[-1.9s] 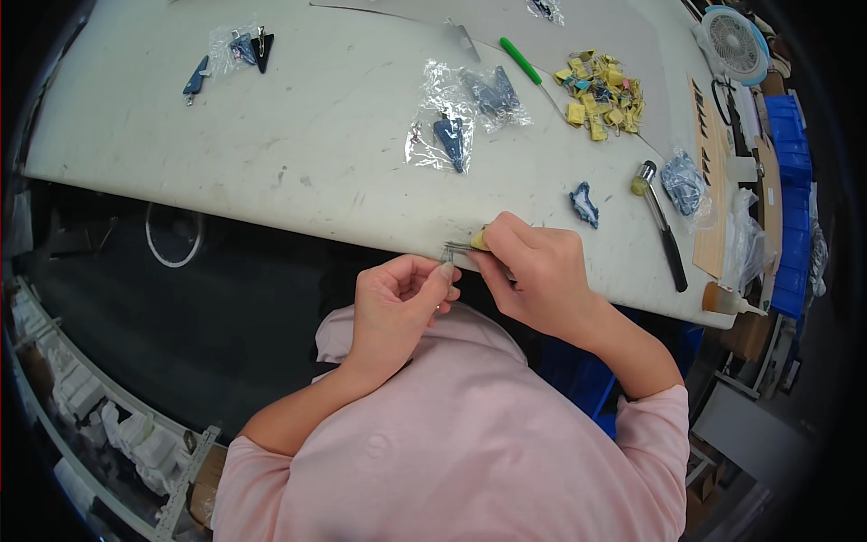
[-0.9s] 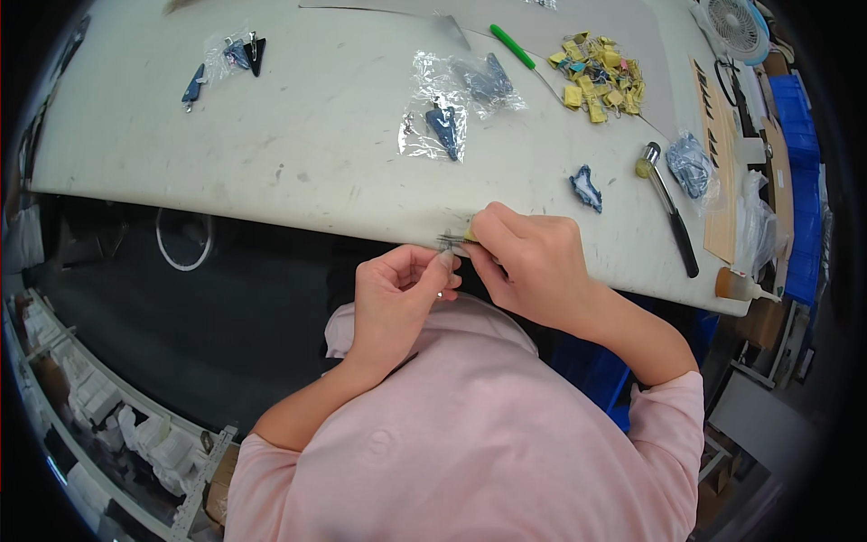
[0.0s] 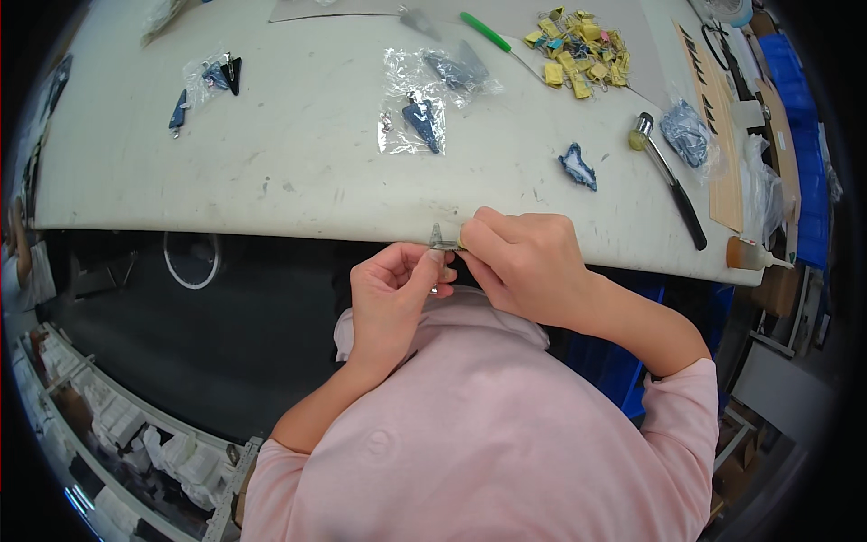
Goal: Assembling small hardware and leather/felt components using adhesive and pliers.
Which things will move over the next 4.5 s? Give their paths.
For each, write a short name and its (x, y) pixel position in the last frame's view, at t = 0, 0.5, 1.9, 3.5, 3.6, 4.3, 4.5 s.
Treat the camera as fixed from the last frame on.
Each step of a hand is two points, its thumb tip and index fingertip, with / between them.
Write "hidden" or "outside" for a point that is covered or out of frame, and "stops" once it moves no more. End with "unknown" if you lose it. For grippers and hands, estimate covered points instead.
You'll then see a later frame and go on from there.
dark thread snips with red cord: (454, 245) (453, 246) (451, 221) (448, 213) (452, 218) (441, 213) (451, 231)
right hand: (476, 251)/(486, 243) (476, 254)/(480, 244) (477, 238)/(482, 229) (474, 238)/(473, 225) (476, 238)/(475, 224) (482, 235)/(478, 222) (482, 245)/(476, 232)

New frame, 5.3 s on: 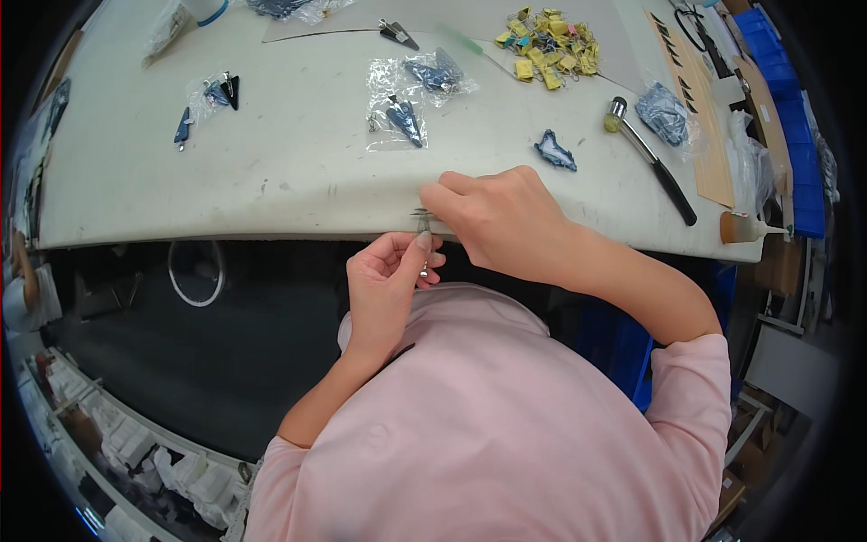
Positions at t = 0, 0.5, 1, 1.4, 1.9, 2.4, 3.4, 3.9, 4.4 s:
small gray triangular leather tab with metal clasp: (424, 234) (427, 234) (405, 241) (404, 243) (408, 242) (413, 242) (414, 244) (413, 245) (343, 110)
dark thread snips with red cord: (425, 213) (440, 205) (419, 216) (416, 219) (418, 214) (427, 210) (422, 216) (421, 216) outside
left hand: (426, 235)/(435, 243) (415, 233)/(430, 239) (395, 240)/(409, 242) (396, 242)/(409, 242) (401, 242)/(411, 248) (403, 240)/(415, 247) (404, 240)/(417, 248) (402, 244)/(415, 254) (337, 119)/(351, 133)
right hand: (457, 223)/(457, 212) (458, 221)/(457, 205) (443, 229)/(445, 215) (438, 226)/(439, 211) (441, 226)/(443, 211) (445, 223)/(451, 211) (439, 221)/(446, 210) (437, 217)/(446, 206) (701, 5)/outside

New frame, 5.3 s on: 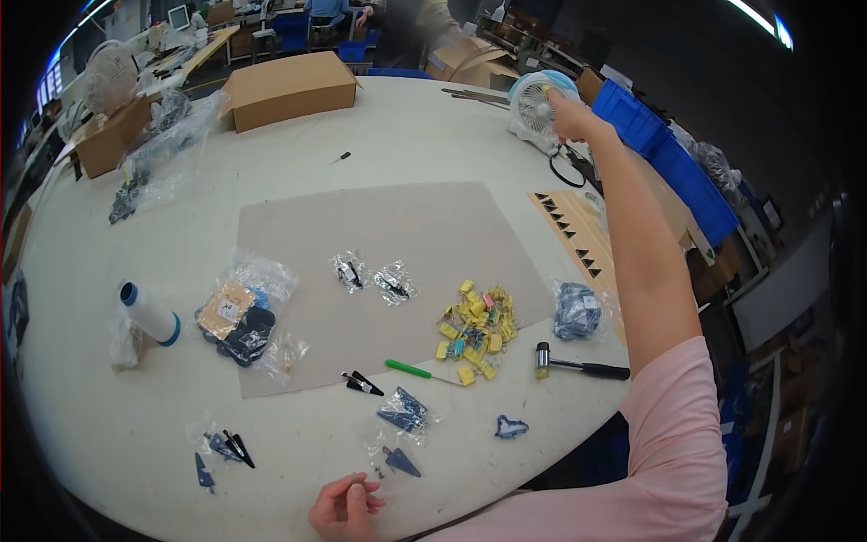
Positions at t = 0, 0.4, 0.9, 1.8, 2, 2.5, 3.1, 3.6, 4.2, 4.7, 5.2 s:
small gray triangular leather tab with metal clasp: (358, 485) (352, 480) (352, 473) (350, 472) (350, 472) hidden hidden (346, 471) (532, 399) (679, 512) (715, 521)
dark thread snips with red cord: (545, 162) (528, 155) (496, 400) (491, 404) (489, 405) (490, 402) (490, 401) (488, 379) (480, 371) (476, 365) (480, 376)
right hand: (562, 127)/(546, 94) (537, 166)/(532, 138) (488, 408)/(504, 387) (475, 410)/(489, 395) (474, 411)/(490, 396) (472, 407)/(489, 397) (476, 396)/(489, 383) (475, 377)/(475, 353) (463, 377)/(470, 367) (456, 373)/(462, 366) (462, 378)/(469, 371)

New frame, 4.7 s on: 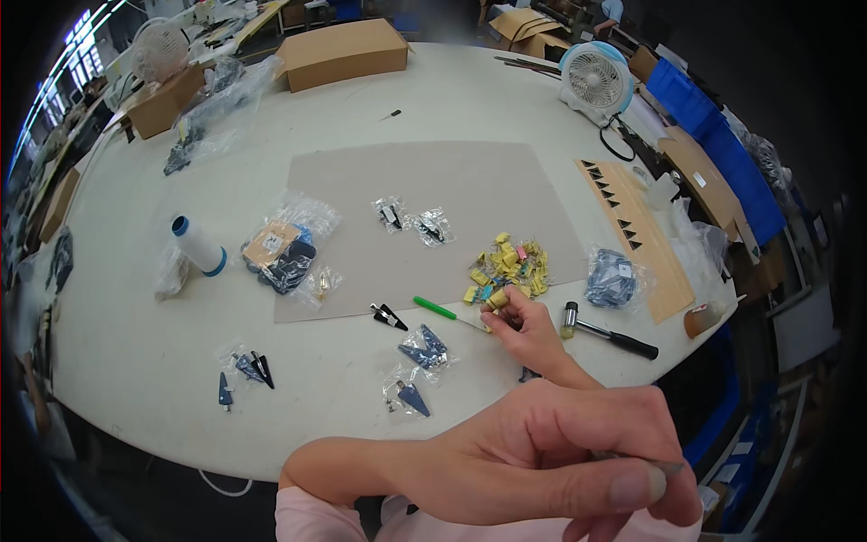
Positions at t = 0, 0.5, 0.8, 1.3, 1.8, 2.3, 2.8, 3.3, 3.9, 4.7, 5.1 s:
small gray triangular leather tab with metal clasp: (661, 469) (701, 491) (555, 394) (453, 319) (472, 358) (465, 384) (467, 387) (468, 381) (472, 382) (389, 373) (390, 372)
dark thread snips with red cord: (504, 314) (507, 326) (504, 330) (551, 297) (513, 335) (505, 363) (488, 362) (487, 371) (493, 362) hidden hidden
left hand: (644, 442)/(679, 475) (676, 482)/outside (658, 475)/outside (448, 321)/(464, 316) (466, 370)/(464, 360) (463, 391)/(458, 391) (461, 395)/(462, 392) (460, 387)/(461, 386) (464, 390)/(466, 387) (389, 376)/(388, 375) (393, 377)/(389, 373)
right hand: (484, 320)/(491, 314) (489, 325)/(496, 319) (487, 334)/(498, 328) (523, 309)/(504, 304) (489, 346)/(471, 344) (484, 380)/(486, 376) (478, 385)/(480, 373) (484, 384)/(491, 374) (484, 381)/(487, 372) (643, 117)/(631, 88) (636, 110)/(626, 84)

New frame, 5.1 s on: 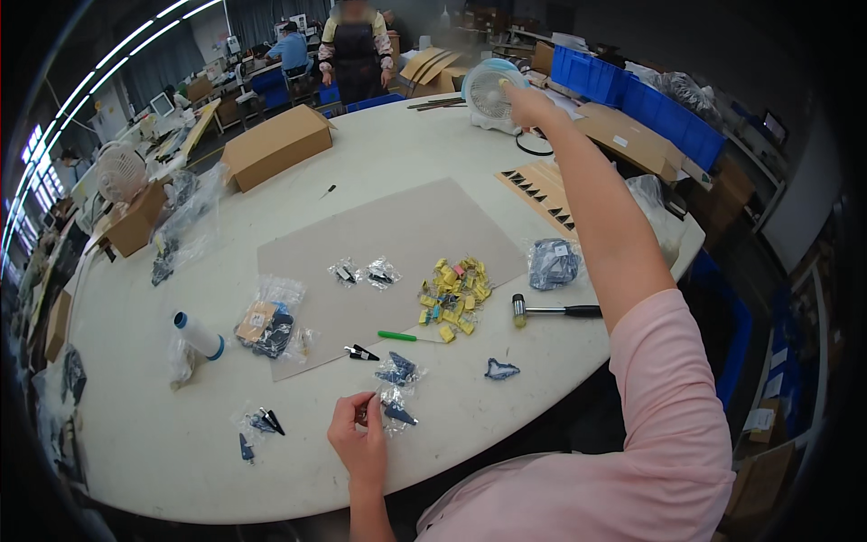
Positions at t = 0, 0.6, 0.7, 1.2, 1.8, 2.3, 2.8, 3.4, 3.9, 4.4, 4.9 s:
small gray triangular leather tab with metal clasp: (371, 397) (373, 397) (388, 396) (424, 387) (423, 396) (409, 397) (418, 398) (419, 398) (421, 402) (430, 378) (465, 398)
dark thread snips with red cord: hidden (481, 204) (477, 292) (450, 373) (441, 379) (437, 383) (431, 386) (451, 374) (447, 362) (461, 346) (498, 263)
left hand: (374, 400)/(371, 398) (376, 401)/(373, 398) (390, 402)/(388, 397) (423, 395)/(418, 390) (423, 402)/(420, 398) (408, 404)/(405, 400) (419, 403)/(417, 395) (418, 404)/(414, 401) (415, 406)/(415, 401) (424, 388)/(424, 380) (465, 404)/(464, 398)
right hand: (518, 109)/(505, 90) (480, 210)/(484, 200) (466, 299)/(473, 288) (437, 384)/(440, 380) (440, 393)/(443, 383) (432, 395)/(435, 385) (437, 393)/(441, 379) (434, 393)/(437, 386) (436, 381)/(436, 378) (440, 364)/(429, 364) (482, 260)/(489, 259)

